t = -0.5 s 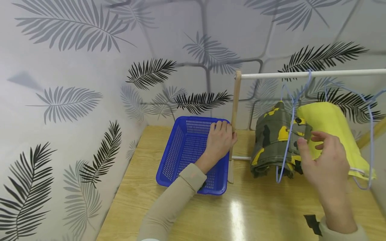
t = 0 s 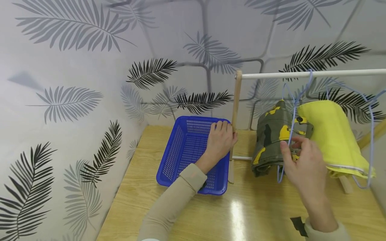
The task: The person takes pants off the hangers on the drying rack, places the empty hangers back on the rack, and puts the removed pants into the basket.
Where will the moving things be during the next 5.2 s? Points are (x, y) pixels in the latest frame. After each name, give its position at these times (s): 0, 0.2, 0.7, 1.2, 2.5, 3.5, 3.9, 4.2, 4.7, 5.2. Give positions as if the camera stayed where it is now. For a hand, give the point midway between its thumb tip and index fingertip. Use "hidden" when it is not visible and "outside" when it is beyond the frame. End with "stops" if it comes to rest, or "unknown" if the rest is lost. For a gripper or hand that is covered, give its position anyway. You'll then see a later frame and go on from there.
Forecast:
camouflage pants: (278, 139) (278, 139) (278, 139) (279, 138) (277, 145) (280, 148) (280, 144) (281, 145) (282, 151) (281, 154)
light blue wire hanger: (296, 108) (296, 108) (295, 108) (297, 108) (298, 108) (298, 105) (302, 101) (303, 102) (304, 109) (306, 116)
right hand: (281, 138) (281, 140) (280, 147) (289, 148) (309, 146) (316, 143) (322, 141) (324, 144) (325, 154) (325, 163)

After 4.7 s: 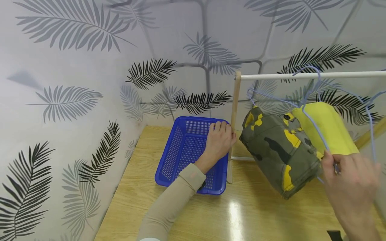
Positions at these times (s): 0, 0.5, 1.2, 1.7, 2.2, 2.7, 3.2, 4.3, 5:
camouflage pants: (280, 151) (279, 154) (276, 159) (277, 159) (279, 160) (277, 158) (274, 157) stops
light blue wire hanger: (302, 110) (303, 117) (298, 126) (302, 126) (303, 127) (301, 126) (298, 124) (295, 126) (304, 126)
left hand: (229, 130) (229, 130) (228, 130) (231, 134) (235, 141) (239, 146) (240, 149) (241, 147) (241, 144)
right hand: (322, 154) (322, 163) (313, 171) (315, 174) (315, 175) (313, 174) (309, 172) (306, 174) (312, 175)

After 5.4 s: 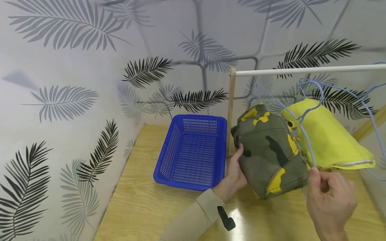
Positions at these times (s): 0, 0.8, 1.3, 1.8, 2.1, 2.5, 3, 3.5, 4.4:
light blue wire hanger: (300, 122) (302, 122) (297, 124) (290, 127) (297, 127) (295, 126) (298, 127) (299, 128) (300, 132)
left hand: (244, 141) (252, 147) (252, 147) (253, 147) (253, 147) (252, 146) (250, 144) (251, 143) (247, 145)

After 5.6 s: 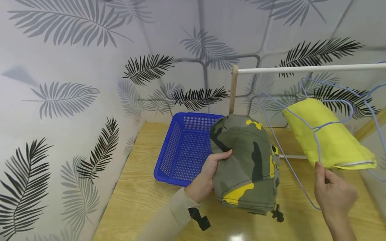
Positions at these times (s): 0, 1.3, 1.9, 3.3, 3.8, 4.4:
camouflage pants: (245, 164) (194, 157) (181, 148) (193, 139) (196, 142) (197, 145)
light blue wire hanger: (314, 131) (315, 127) (309, 128) (305, 129) stops
left hand: (232, 150) (188, 146) (176, 135) (189, 128) (192, 130) (195, 134)

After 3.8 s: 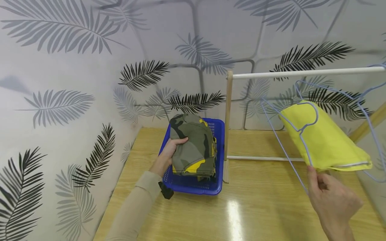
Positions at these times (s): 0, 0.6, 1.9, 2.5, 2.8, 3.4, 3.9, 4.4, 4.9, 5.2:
camouflage pants: (193, 147) (194, 149) (194, 155) stops
light blue wire hanger: (300, 133) (299, 133) (298, 134) (299, 135) (299, 135) (299, 134) (297, 135) (296, 133) (294, 130) (293, 128)
left hand: (189, 134) (192, 138) (185, 144) (178, 143) (179, 142) (184, 140) (190, 133) (204, 129) (213, 127) (216, 125)

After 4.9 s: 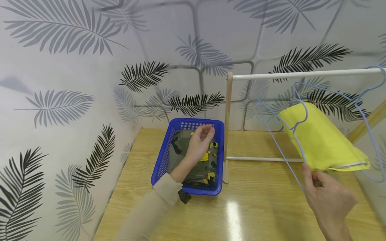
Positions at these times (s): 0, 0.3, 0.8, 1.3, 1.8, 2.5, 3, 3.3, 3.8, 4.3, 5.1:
left hand: (213, 128) (216, 126) (219, 123) (215, 129) (208, 142) (206, 150) (204, 154) (200, 160) (196, 166) (196, 169) (210, 159)

